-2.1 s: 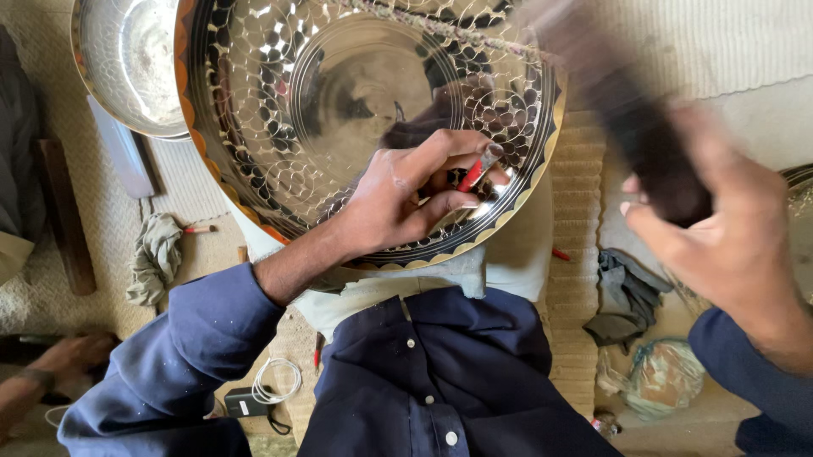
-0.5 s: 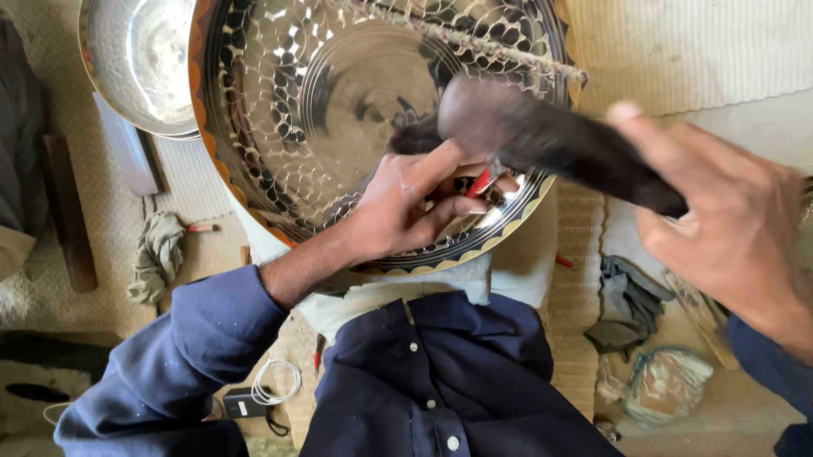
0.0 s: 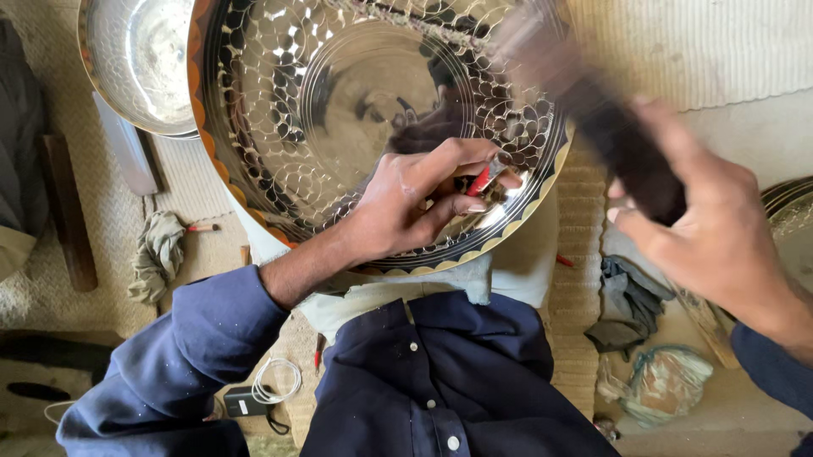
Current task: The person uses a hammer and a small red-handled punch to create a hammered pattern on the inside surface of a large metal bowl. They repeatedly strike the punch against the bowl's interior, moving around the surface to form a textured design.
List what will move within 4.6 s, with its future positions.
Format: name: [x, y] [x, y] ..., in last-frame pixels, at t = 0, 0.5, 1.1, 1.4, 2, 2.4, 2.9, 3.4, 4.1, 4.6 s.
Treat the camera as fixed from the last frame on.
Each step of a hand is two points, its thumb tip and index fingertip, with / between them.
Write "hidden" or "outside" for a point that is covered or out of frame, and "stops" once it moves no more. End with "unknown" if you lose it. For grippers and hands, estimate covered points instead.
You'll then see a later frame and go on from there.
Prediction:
dark wooden mallet bar: [607, 123] [615, 110] [588, 140] [653, 203] [748, 254] [640, 178] [601, 160] [669, 133] [650, 133] [661, 141]
small red-handled punch: [484, 178] [485, 176] [465, 151] [475, 145] [490, 171] [490, 171] [491, 172] [496, 170] [495, 172] [494, 177]
left hand: [483, 202]/[494, 143] [485, 208]/[497, 150] [470, 168]/[474, 123] [479, 176]/[481, 114] [479, 201]/[504, 137] [486, 199]/[506, 138] [481, 198]/[509, 137] [482, 195]/[513, 138] [476, 193]/[517, 137] [483, 199]/[511, 142]
right hand: [614, 203]/[621, 119] [618, 200]/[629, 106] [628, 204]/[651, 115] [547, 229]/[610, 200] [670, 245]/[790, 192] [662, 223]/[722, 157] [638, 215]/[678, 136] [621, 214]/[696, 114] [628, 202]/[656, 165] [639, 202]/[683, 125]

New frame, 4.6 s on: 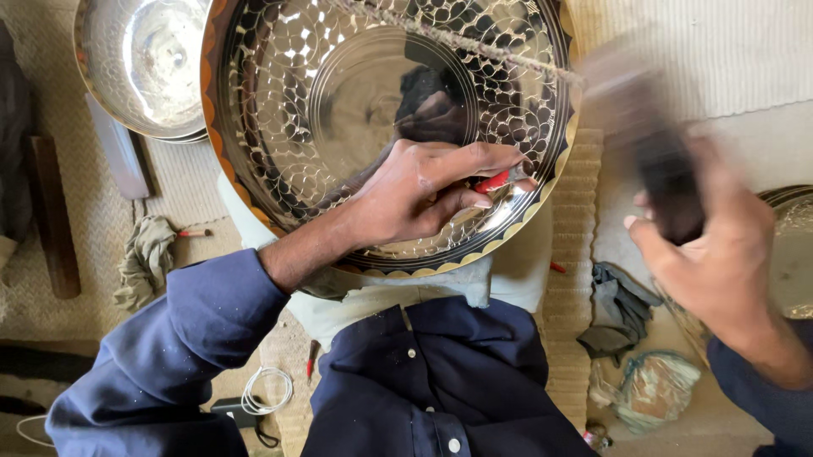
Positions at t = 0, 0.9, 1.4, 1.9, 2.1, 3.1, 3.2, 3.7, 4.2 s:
dark wooden mallet bar: [654, 150] [747, 126] [586, 143] [594, 158] [603, 168] [671, 128] [776, 163] [676, 119] [595, 118]
small red-handled punch: [498, 180] [490, 165] [492, 164] [488, 170] [488, 172] [482, 162] stops
left hand: [487, 202]/[516, 147] [487, 196]/[503, 134] [489, 195]/[506, 135] [485, 196]/[505, 145] [485, 196]/[506, 146] [475, 188]/[488, 133] stops
right hand: [633, 207]/[675, 134] [685, 190]/[734, 144] [626, 187]/[639, 122] [637, 206]/[667, 132] [647, 205]/[666, 142] [685, 188]/[732, 132] [671, 186]/[724, 146] [628, 172]/[609, 123] [616, 172]/[622, 122]

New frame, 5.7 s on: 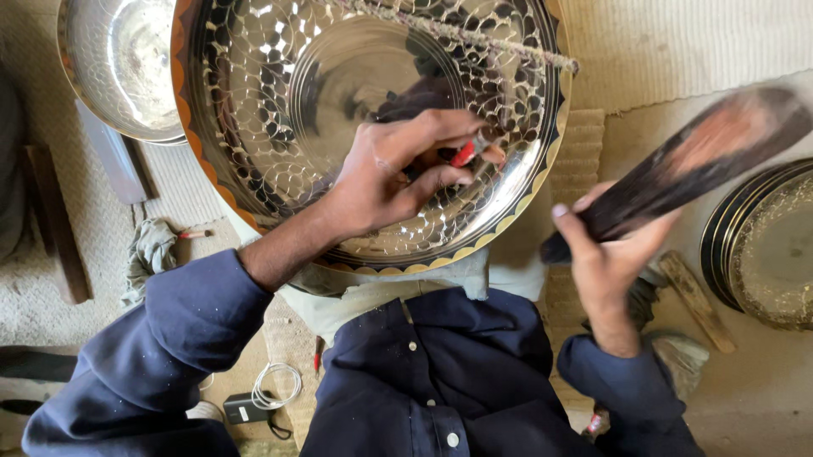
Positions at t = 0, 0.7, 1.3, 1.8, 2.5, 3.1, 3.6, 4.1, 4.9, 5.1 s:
dark wooden mallet bar: [673, 175] [617, 181] [742, 161] [561, 74] [646, 58] [523, 101] [603, 82] [609, 82] [540, 112] [545, 114]
small red-handled punch: [467, 152] [432, 130] [441, 132] [440, 137] [443, 136] [443, 144] [447, 144] [450, 140] [447, 148] [449, 147]
left hand: [465, 181]/[476, 118] [448, 154]/[434, 100] [443, 162]/[435, 102] [446, 162]/[435, 110] [444, 164]/[437, 108] [448, 168]/[442, 116] [447, 166]/[443, 114] [448, 168]/[447, 111] [451, 168]/[449, 119] [453, 168]/[453, 121]
right hand: [568, 208]/[685, 183] [528, 203]/[600, 161] [655, 150]/[707, 116] [613, 132]/[594, 13] [576, 127]/[592, 44] [594, 149]/[591, 34] [611, 154]/[627, 53] [600, 156]/[580, 75] [609, 154]/[616, 58] [618, 144]/[613, 53]

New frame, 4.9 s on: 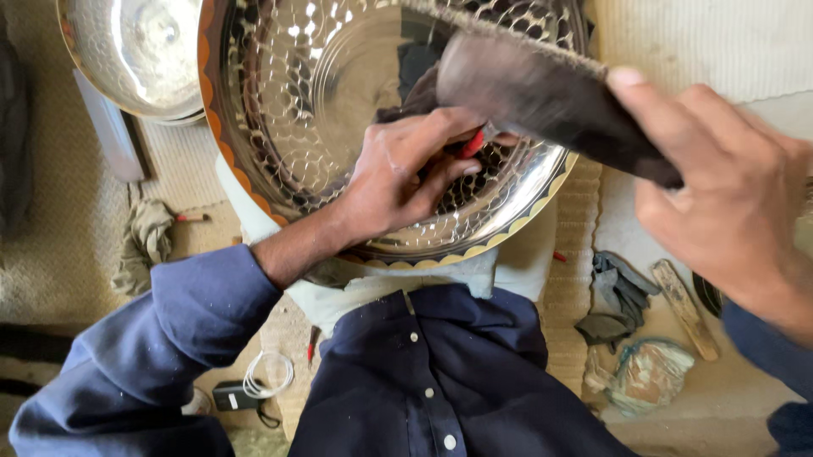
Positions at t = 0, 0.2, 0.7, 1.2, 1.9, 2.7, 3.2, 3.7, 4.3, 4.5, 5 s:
dark wooden mallet bar: [572, 114] [574, 117] [698, 124] [541, 216] [557, 244] [663, 129] outside outside outside outside outside
small red-handled punch: [473, 143] [475, 142] hidden hidden hidden [382, 68] [390, 66] [394, 73] [410, 72] [420, 74] [416, 80]
large patterned metal bowl with scalloped rim: [396, 84] [396, 84] [395, 77] [416, 52] [485, 49] [350, 86] stops
left hand: [474, 164]/[479, 114] [476, 164]/[483, 117] [396, 376]/[429, 344] outside outside [423, 78]/[360, 41] [423, 74]/[363, 46] [423, 81]/[371, 51] [434, 74]/[378, 39] [438, 79]/[388, 48] [435, 81]/[385, 54]
right hand: [635, 162]/[661, 66] [642, 153]/[656, 61] [575, 197]/[663, 136] [529, 200]/[554, 151] [575, 192]/[596, 155] [561, 188]/[602, 142] [645, 82]/outside [657, 22]/outside outside outside outside

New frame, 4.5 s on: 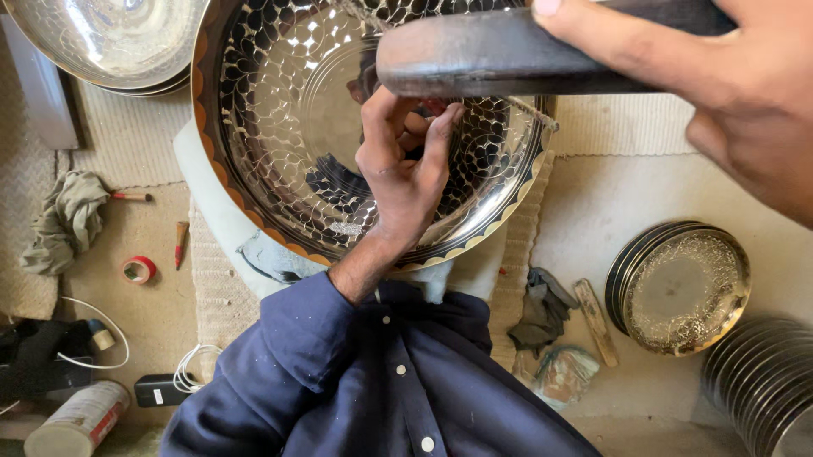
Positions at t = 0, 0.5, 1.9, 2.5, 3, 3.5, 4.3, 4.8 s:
dark wooden mallet bar: [578, 53] [567, 54] [553, 34] [580, 33] [570, 71] [563, 57] [559, 81] [566, 59]
small red-handled punch: [432, 105] [430, 112] [429, 104] [435, 107] [441, 119] [439, 112] [442, 124] [444, 118]
left hand: [446, 112]/[406, 76] [446, 115]/[408, 84] [445, 118]/[417, 81] [450, 125]/[425, 92] [454, 124]/[427, 90] [451, 127]/[434, 89] [450, 132]/[436, 100] [454, 139]/[443, 96]
right hand: [661, 96]/[585, 27] [660, 77]/[574, 0] [608, 84]/outside [623, 77]/outside [653, 84]/outside [646, 95]/outside [642, 113]/[572, 14] [631, 108]/outside

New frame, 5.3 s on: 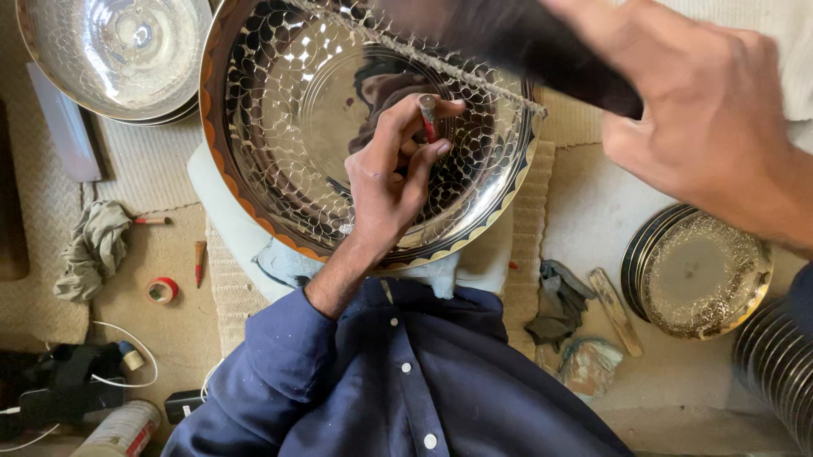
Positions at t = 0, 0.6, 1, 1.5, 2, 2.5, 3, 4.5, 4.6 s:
dark wooden mallet bar: [540, 44] [562, 57] [568, 84] [570, 89] [596, 117] [582, 87] [587, 112] [589, 107] [599, 136]
small red-handled punch: [428, 121] [434, 125] [437, 127] [437, 131] [438, 137] [438, 133] [443, 135] [442, 142] [440, 149]
left hand: [439, 141]/[427, 102] [443, 147]/[431, 107] [444, 146]/[436, 104] [445, 150]/[437, 105] [446, 152]/[434, 116] [446, 152]/[436, 110] [447, 157]/[442, 113] [442, 170]/[439, 124] [442, 169]/[439, 125]
right hand: [619, 102]/[537, 24] [636, 123]/[550, 37] [639, 120]/[545, 44] [634, 132]/[564, 51] [628, 133]/[574, 45] [639, 139]/[573, 56] [628, 137]/[573, 66] [611, 142]/[590, 69] [610, 143]/[589, 69]

